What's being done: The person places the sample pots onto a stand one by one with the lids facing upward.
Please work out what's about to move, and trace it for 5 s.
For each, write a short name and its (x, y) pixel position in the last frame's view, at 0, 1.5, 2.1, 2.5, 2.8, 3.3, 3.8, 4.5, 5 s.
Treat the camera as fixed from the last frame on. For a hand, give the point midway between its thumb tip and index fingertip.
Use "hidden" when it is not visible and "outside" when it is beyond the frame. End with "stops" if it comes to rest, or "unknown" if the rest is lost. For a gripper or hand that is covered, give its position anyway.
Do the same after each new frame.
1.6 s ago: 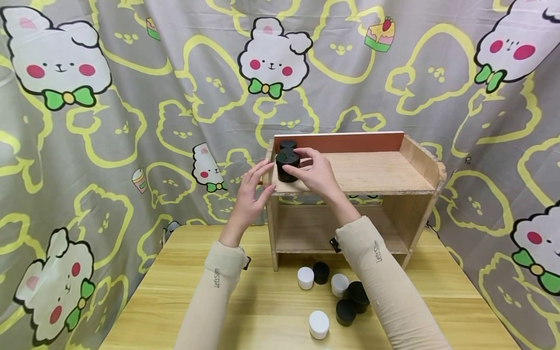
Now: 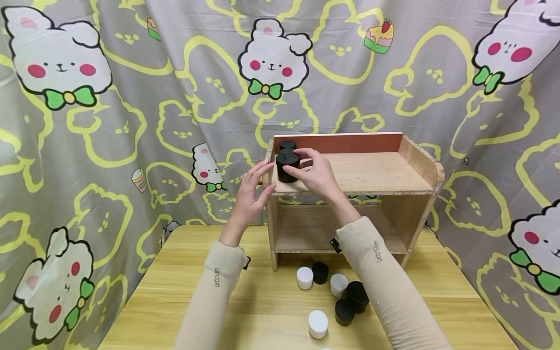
right hand: (289, 159) (337, 203) (353, 263) (351, 293) (351, 304) (350, 306) (345, 310) (339, 314) (339, 306)

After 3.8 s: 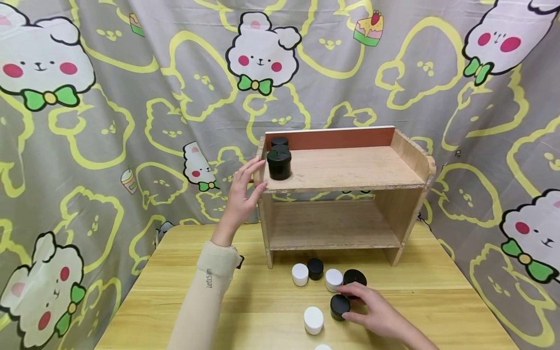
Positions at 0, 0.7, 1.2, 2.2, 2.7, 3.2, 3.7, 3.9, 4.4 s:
small black sample pot: (340, 307) (337, 309) (337, 302) (335, 260) (330, 232) (326, 193) (318, 167) (315, 159) (307, 150)
right hand: (339, 306) (334, 310) (333, 302) (333, 257) (330, 229) (328, 187) (317, 161) (313, 154) (305, 143)

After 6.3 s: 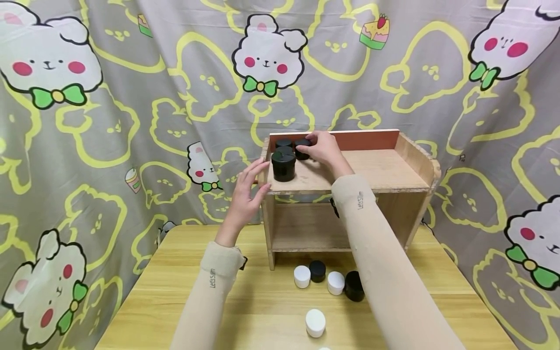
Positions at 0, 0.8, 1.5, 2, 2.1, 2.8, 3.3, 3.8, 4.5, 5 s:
right hand: (302, 141) (308, 141) (313, 199) (320, 242) (322, 248) (321, 268) (320, 270) (317, 271) stops

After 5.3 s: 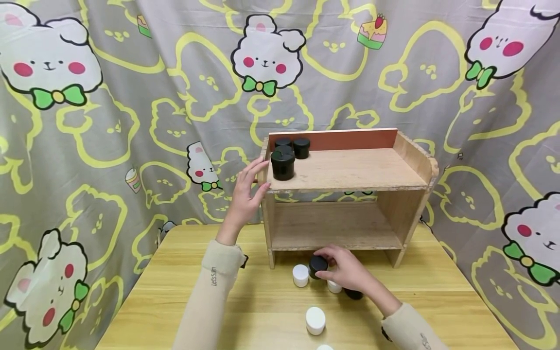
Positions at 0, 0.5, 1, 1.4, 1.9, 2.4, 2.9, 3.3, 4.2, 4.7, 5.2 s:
small black sample pot: (318, 266) (317, 260) (318, 247) (324, 230) (326, 206) (322, 179) (317, 165) (311, 158) (304, 156) stops
right hand: (315, 268) (314, 262) (317, 247) (324, 227) (326, 203) (322, 174) (316, 159) (311, 151) (304, 149) stops

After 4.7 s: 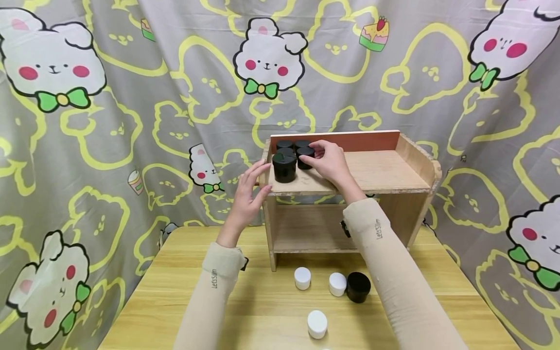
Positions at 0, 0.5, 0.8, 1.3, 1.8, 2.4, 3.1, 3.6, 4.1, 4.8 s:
right hand: (306, 151) (305, 151) (305, 151) (305, 152) (305, 152) (314, 150) (325, 184) (333, 212) (339, 237) (357, 277)

